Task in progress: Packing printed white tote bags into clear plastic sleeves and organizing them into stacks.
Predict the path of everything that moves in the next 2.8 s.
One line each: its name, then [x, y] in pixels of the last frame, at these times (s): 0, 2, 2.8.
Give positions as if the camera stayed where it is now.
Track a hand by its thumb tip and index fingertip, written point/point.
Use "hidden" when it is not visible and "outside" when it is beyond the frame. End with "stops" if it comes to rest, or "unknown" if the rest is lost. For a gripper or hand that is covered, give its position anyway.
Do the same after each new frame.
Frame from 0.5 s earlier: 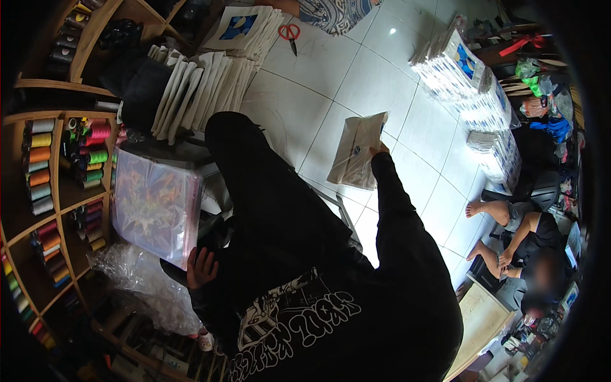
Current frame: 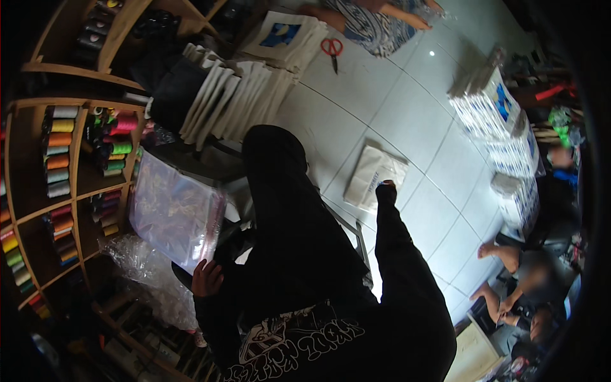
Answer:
tote bag in clear plastic sleeve: [375, 179] [350, 161] hidden
bunch of white tote bags with blue print: [282, 36] [232, 4] [120, 211]
left hand: [218, 278]/[211, 262] [215, 247]/[207, 252] [206, 238]/[204, 224]
right hand: [381, 185]/[383, 182] [299, 20]/[305, 22] [397, 184]/[393, 166]

